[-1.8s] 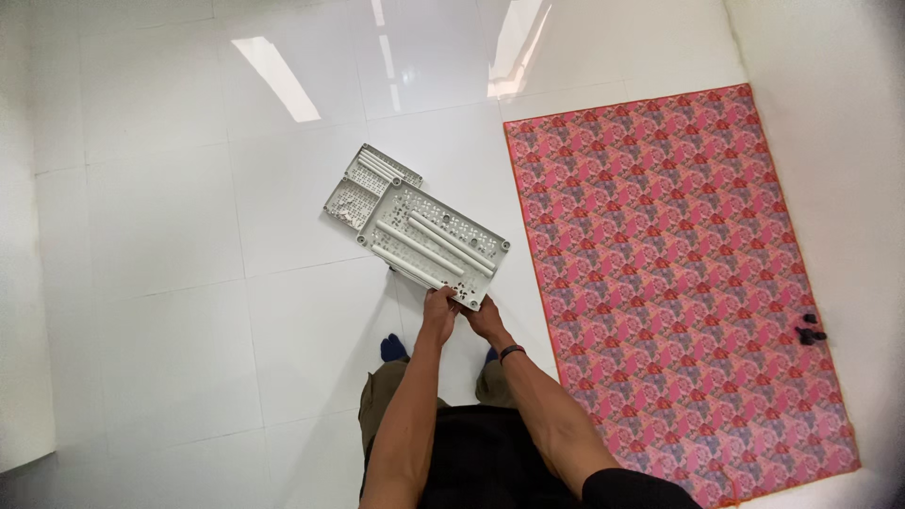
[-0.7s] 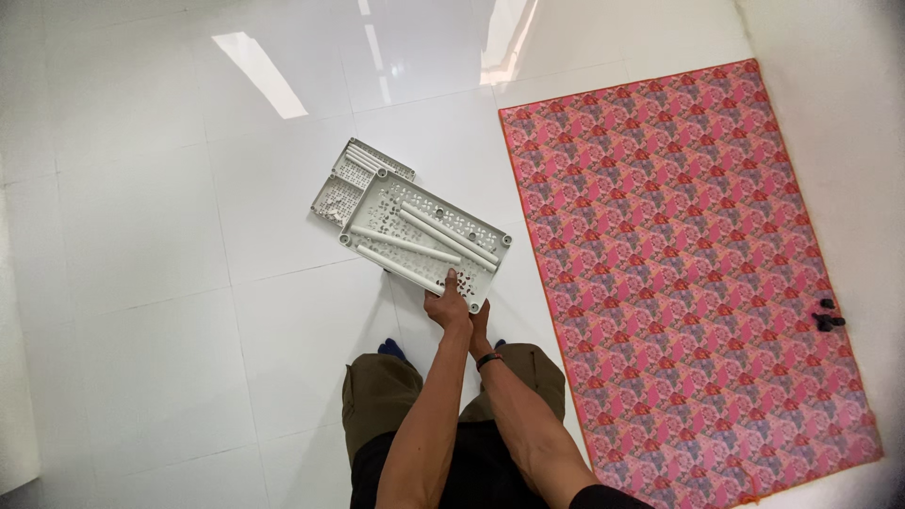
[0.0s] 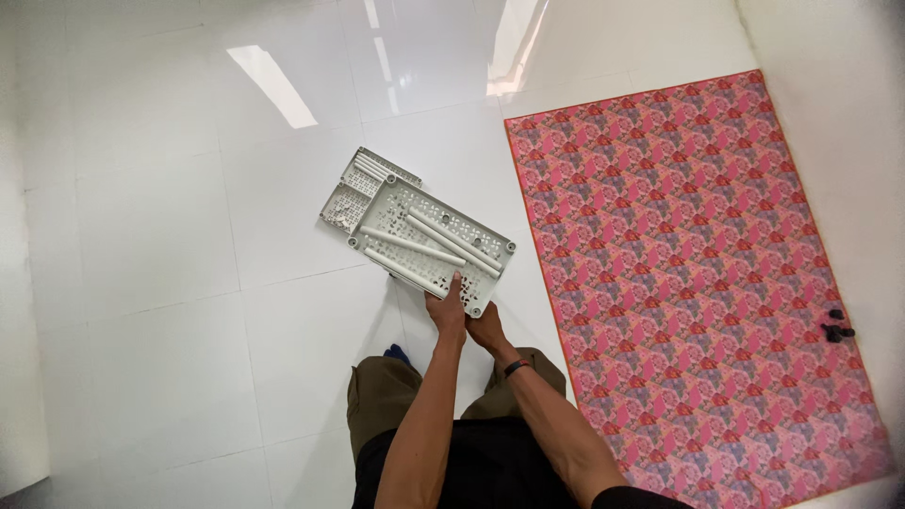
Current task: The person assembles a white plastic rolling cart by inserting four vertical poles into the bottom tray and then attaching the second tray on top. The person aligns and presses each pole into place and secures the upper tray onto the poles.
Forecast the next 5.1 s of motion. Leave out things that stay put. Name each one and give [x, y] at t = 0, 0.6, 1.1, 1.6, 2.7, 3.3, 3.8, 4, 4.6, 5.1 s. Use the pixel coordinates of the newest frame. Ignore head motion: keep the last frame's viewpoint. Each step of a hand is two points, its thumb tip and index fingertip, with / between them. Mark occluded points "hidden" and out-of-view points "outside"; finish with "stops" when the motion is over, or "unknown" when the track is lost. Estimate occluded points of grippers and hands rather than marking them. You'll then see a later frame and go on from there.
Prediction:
left hand: [457, 276]/[441, 274] [447, 278]/[439, 282] [476, 291]/[490, 298] [469, 301]/[488, 293] [468, 297]/[486, 287] [471, 301]/[488, 290] [451, 309]/[472, 316] [431, 313]/[439, 318] [468, 290]/[479, 291] [528, 292]/[533, 291]
right hand: [456, 309]/[459, 295] [450, 326]/[466, 294] [481, 292]/[475, 307] [479, 292]/[473, 318] [496, 283]/[479, 302] [494, 271]/[477, 302] [491, 278]/[474, 304] [487, 283]/[475, 298] [563, 254]/[547, 269] [537, 235]/[532, 239]

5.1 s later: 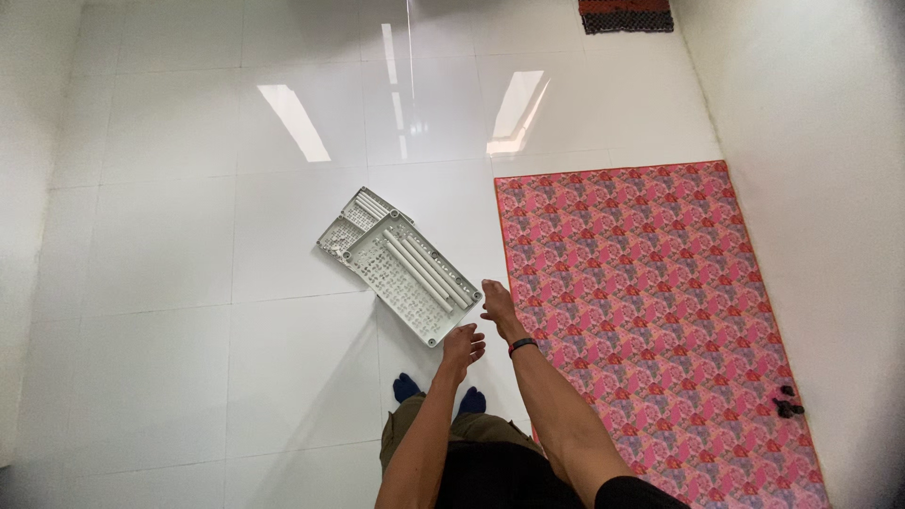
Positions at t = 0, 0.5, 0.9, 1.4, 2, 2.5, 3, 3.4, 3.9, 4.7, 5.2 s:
white perforated tray holding loose poles: [414, 279] [403, 277] [407, 277] [414, 278] [416, 277] [416, 276] [421, 272] [428, 269] [443, 255] [451, 275] [362, 355]
left hand: [472, 324]/[478, 325] [462, 325]/[467, 327] [463, 326]/[465, 322] [472, 307]/[480, 302] [455, 284]/[468, 279] [454, 270]/[472, 274] [465, 281]/[480, 281] [463, 318]/[471, 323] [438, 337]/[454, 348] [443, 319]/[434, 311] [334, 415]/[342, 395]
right hand: [484, 279]/[481, 282] [463, 285]/[463, 280] [461, 289]/[462, 289] [460, 279]/[466, 289] [453, 275]/[466, 299] [452, 273]/[463, 297] [461, 272]/[468, 300] [466, 269]/[479, 294] [486, 257]/[499, 285] [508, 265]/[526, 290] [428, 345]/[424, 354]

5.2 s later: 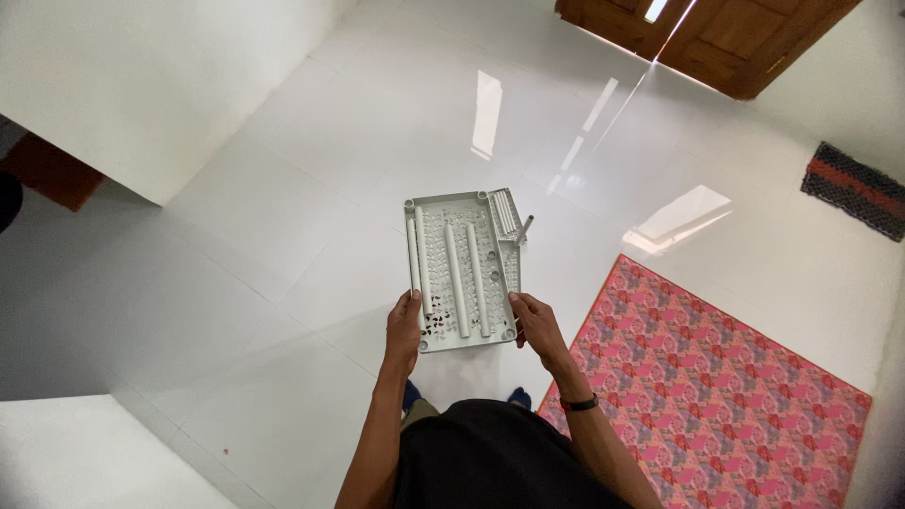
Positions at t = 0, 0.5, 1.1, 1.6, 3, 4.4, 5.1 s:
white perforated tray holding loose poles: [460, 271] [196, 248] [171, 106] outside outside [475, 148] [472, 154]
left hand: [417, 293]/[425, 289] [320, 278]/[338, 275] [307, 222]/[321, 225] [332, 133]/[344, 141] [424, 30]/[432, 40] [457, 187]/[460, 188] [456, 190]/[459, 192]
right hand: [513, 295]/[502, 303] [410, 288]/[411, 286] [390, 235]/[393, 235] [405, 148]/[406, 153] [449, 71]/[458, 80] [469, 213]/[474, 216] [466, 217]/[469, 223]

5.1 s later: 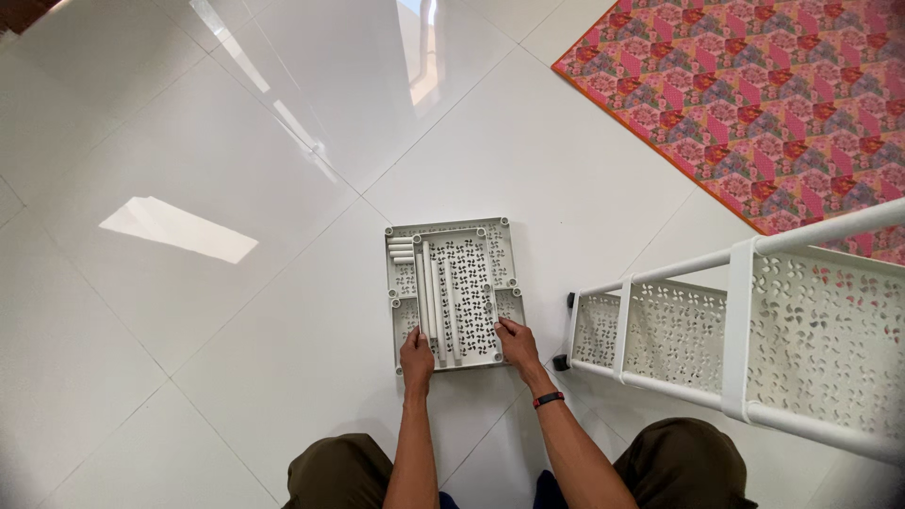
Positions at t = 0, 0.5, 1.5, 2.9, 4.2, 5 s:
left hand: [421, 334]/[418, 327] [422, 330]/[410, 323] [409, 471]/[415, 423] unknown
right hand: [495, 324]/[498, 318] [504, 316]/[506, 306] [668, 453]/[600, 392] unknown

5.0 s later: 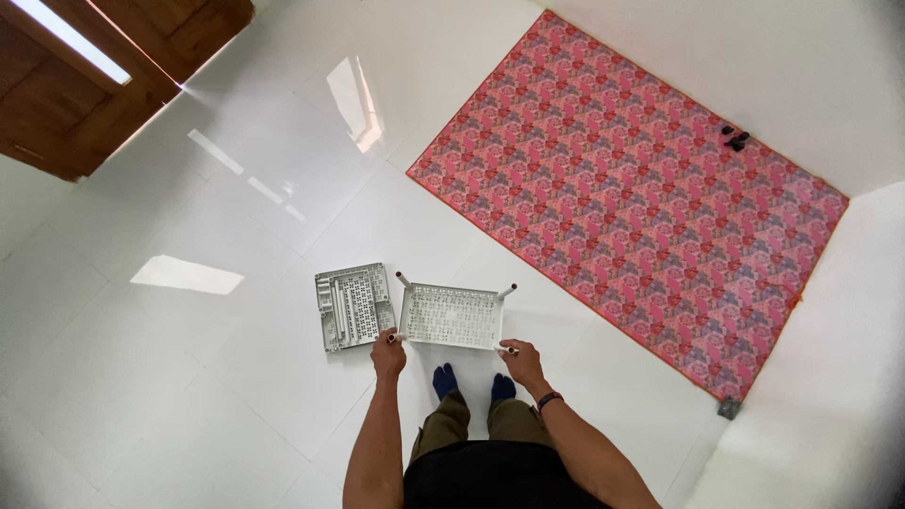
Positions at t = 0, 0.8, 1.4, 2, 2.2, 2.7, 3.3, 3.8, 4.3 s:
white rolling cart frame with upright poles: [452, 317] [467, 292] [498, 262] [495, 247] [490, 245] [467, 257] [465, 276] [445, 304] [448, 326]
left hand: [400, 328]/[396, 319] [416, 293]/[417, 291] [454, 271]/[452, 268] [518, 269]/[506, 248] [475, 292]/[437, 249] [459, 329]/[486, 333] [478, 363]/[494, 374] [447, 415]/[470, 416] [425, 442]/[456, 459]
right hand: [496, 348]/[497, 339] [547, 278]/[548, 277] [618, 273]/[672, 273] [513, 285]/[508, 288] [522, 280]/[516, 284] [535, 298]/[526, 311] [543, 331]/[547, 371] [488, 442]/[475, 439] [455, 463]/[487, 465]

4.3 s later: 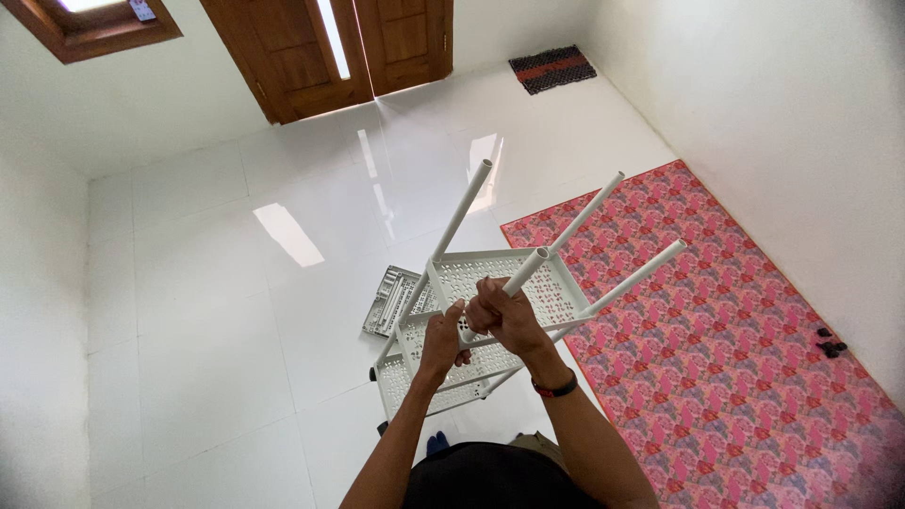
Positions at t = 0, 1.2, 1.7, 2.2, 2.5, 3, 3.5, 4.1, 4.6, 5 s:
white rolling cart frame with upright poles: [488, 311] [536, 320] [520, 315] [533, 312] [525, 307] [533, 317] [520, 310] [524, 307] [511, 301] [523, 309]
left hand: [458, 303]/[469, 334] [507, 321]/[519, 348] [498, 317]/[510, 345] [489, 322]/[506, 340] [488, 319]/[504, 337] [491, 322]/[502, 345] [493, 324]/[506, 336] [482, 322]/[497, 341] stops
right hand: [488, 281]/[502, 308] [547, 321]/[572, 324] [544, 284]/[543, 317] [515, 322]/[544, 330] [520, 298]/[524, 324] [513, 324]/[542, 334] [525, 299]/[523, 324] [506, 323]/[529, 339] [503, 298]/[512, 330] [498, 331]/[510, 348]

